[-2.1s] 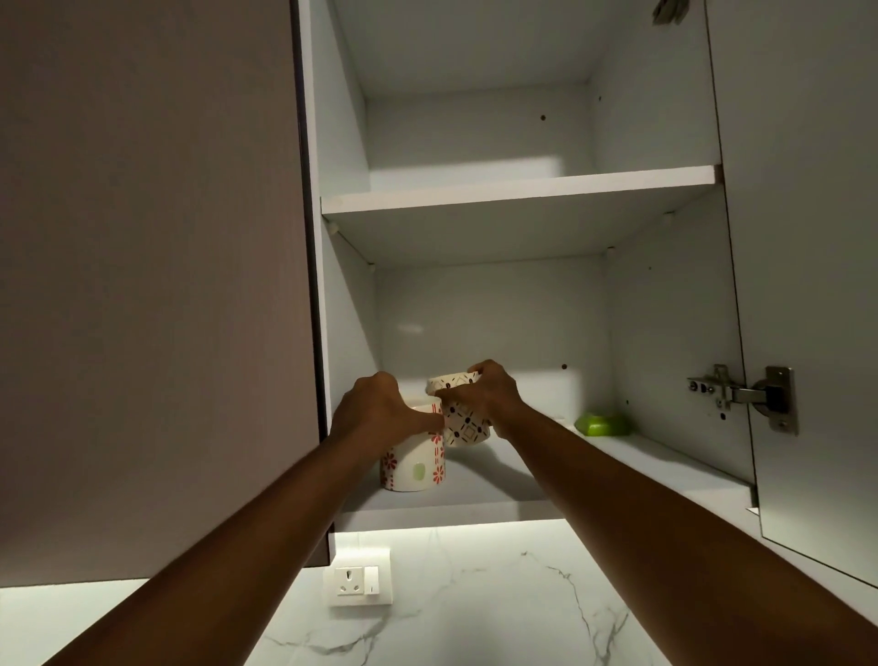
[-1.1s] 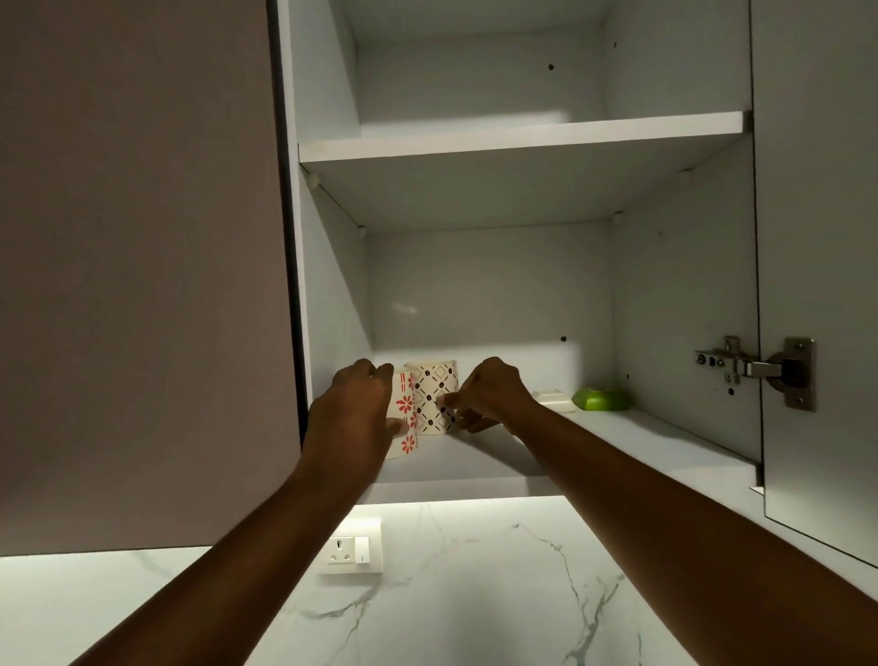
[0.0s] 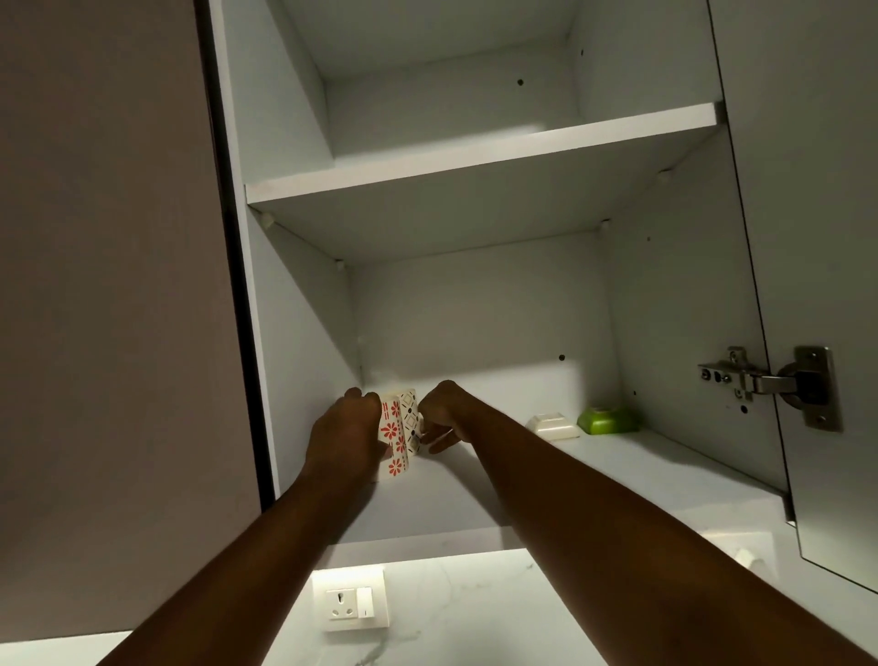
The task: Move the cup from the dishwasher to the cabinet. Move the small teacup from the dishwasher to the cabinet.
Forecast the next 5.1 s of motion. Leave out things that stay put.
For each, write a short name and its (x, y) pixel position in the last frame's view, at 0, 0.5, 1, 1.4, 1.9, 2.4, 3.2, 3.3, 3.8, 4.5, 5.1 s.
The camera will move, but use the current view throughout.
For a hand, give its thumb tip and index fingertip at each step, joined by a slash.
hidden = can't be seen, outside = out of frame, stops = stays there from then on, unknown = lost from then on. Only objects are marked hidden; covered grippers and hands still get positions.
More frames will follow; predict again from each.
left hand: (390, 448)/(375, 414) (391, 455)/(377, 394) (384, 469)/(374, 420) (386, 583)/(357, 489) unknown
right hand: (425, 423)/(417, 427) (437, 415)/(429, 412) (431, 444)/(442, 436) (418, 492)/(460, 419) outside unknown

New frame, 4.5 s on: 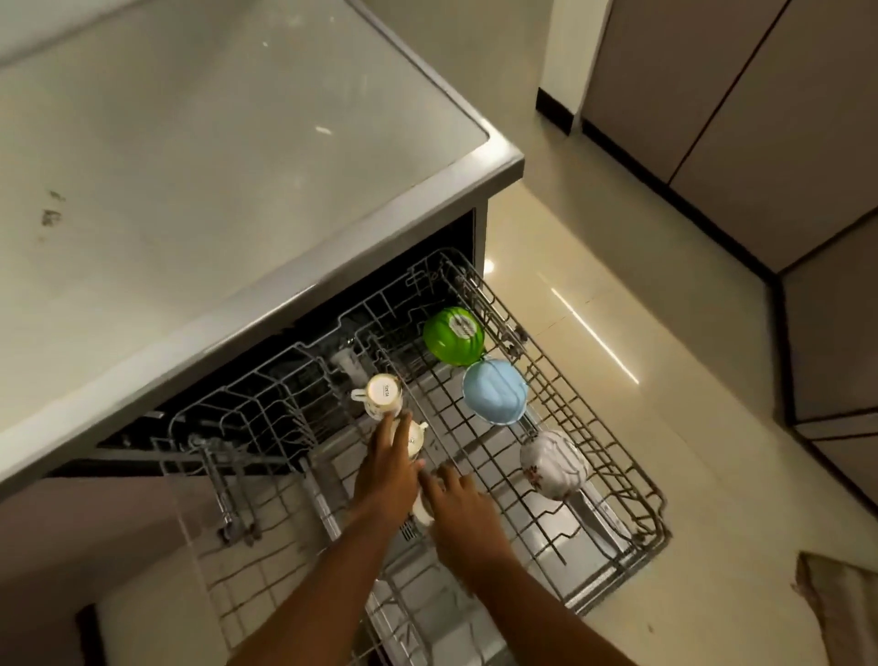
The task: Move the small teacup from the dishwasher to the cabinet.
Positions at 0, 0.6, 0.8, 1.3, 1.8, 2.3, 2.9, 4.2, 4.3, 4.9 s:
small white teacup with blue flowers: (412, 438) (376, 484) (350, 543) outside hidden hidden hidden hidden hidden hidden
small white teacup with orange flowers: (423, 508) (436, 509) (457, 536) outside hidden hidden hidden hidden hidden hidden
left hand: (420, 458)/(405, 411) (392, 508)/(369, 455) (376, 575)/(341, 511) outside unknown
right hand: (434, 534)/(420, 467) (433, 544)/(433, 484) (446, 572)/(447, 502) outside unknown

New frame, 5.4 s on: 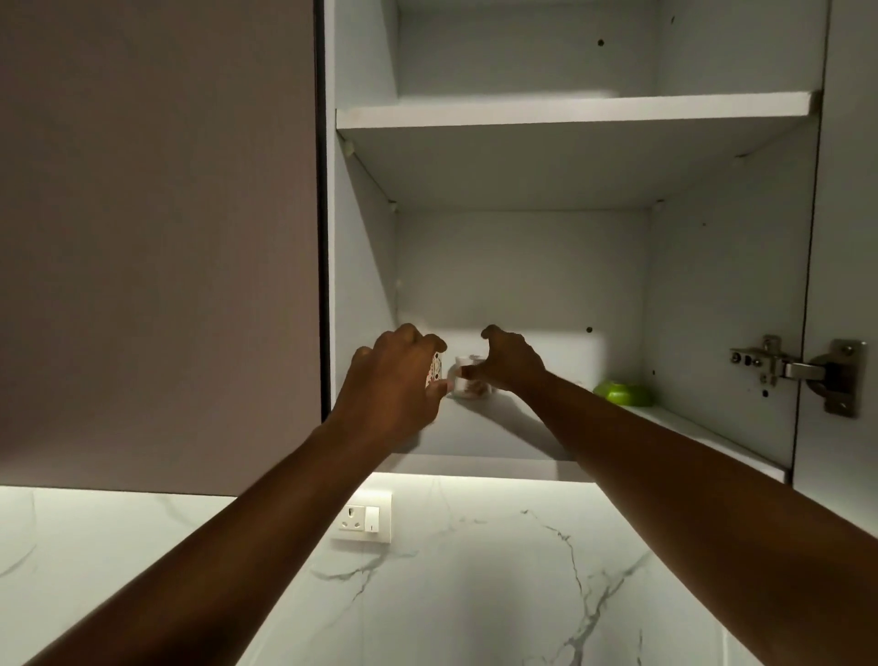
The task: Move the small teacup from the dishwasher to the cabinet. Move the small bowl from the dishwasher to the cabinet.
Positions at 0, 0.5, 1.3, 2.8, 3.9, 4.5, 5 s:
left hand: (452, 378)/(439, 335) (509, 422)/(503, 390) unknown
right hand: (456, 372)/(485, 341) (545, 400)/(582, 350) unknown

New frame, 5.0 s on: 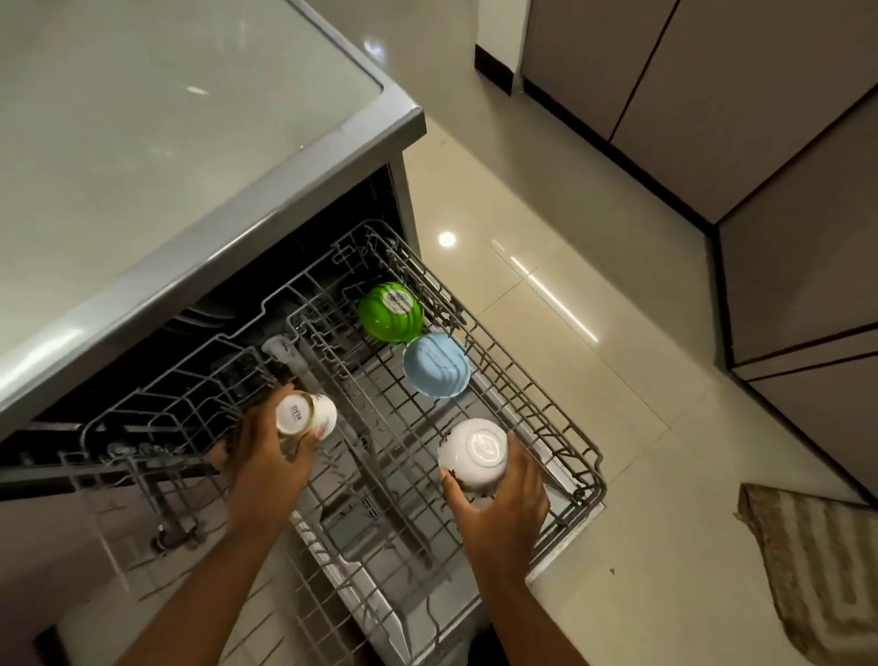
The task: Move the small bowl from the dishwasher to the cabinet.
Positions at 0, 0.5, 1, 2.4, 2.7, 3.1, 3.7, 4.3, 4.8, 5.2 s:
small gold-rimmed teacup with blue flowers: (303, 415) outside hidden hidden hidden hidden hidden hidden hidden hidden
small white floral bowl: (475, 455) (362, 590) hidden hidden hidden hidden hidden hidden hidden hidden
left hand: (317, 440)/(290, 394) outside/(120, 628) unknown
right hand: (441, 473)/(511, 433) outside/(404, 530) unknown

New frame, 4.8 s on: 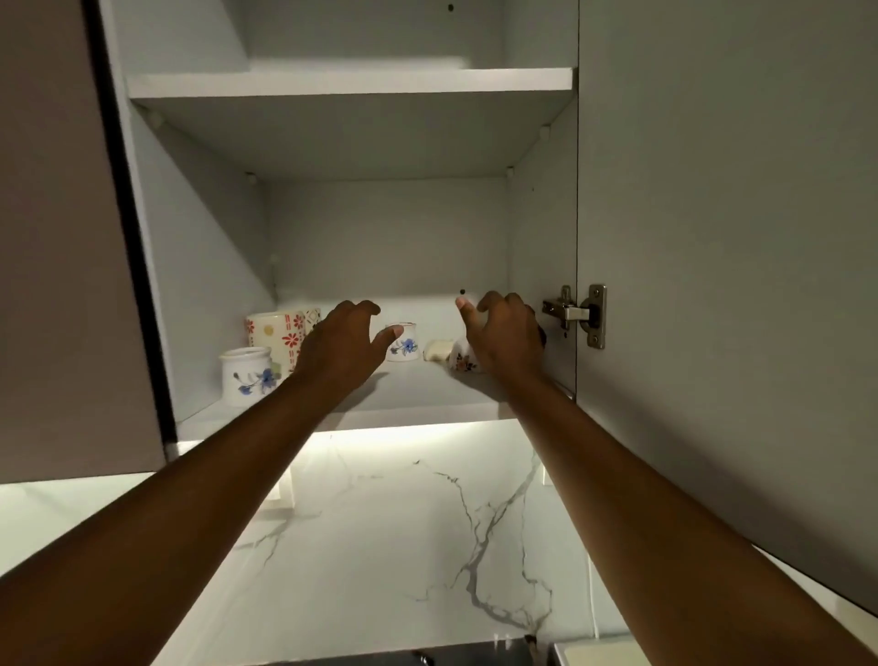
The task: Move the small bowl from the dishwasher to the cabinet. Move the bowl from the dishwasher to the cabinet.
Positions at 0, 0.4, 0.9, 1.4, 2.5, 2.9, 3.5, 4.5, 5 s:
left hand: (397, 325)/(377, 309) (388, 408)/(360, 374) outside unknown
right hand: (464, 300)/(483, 310) (412, 368)/(440, 353) outside unknown

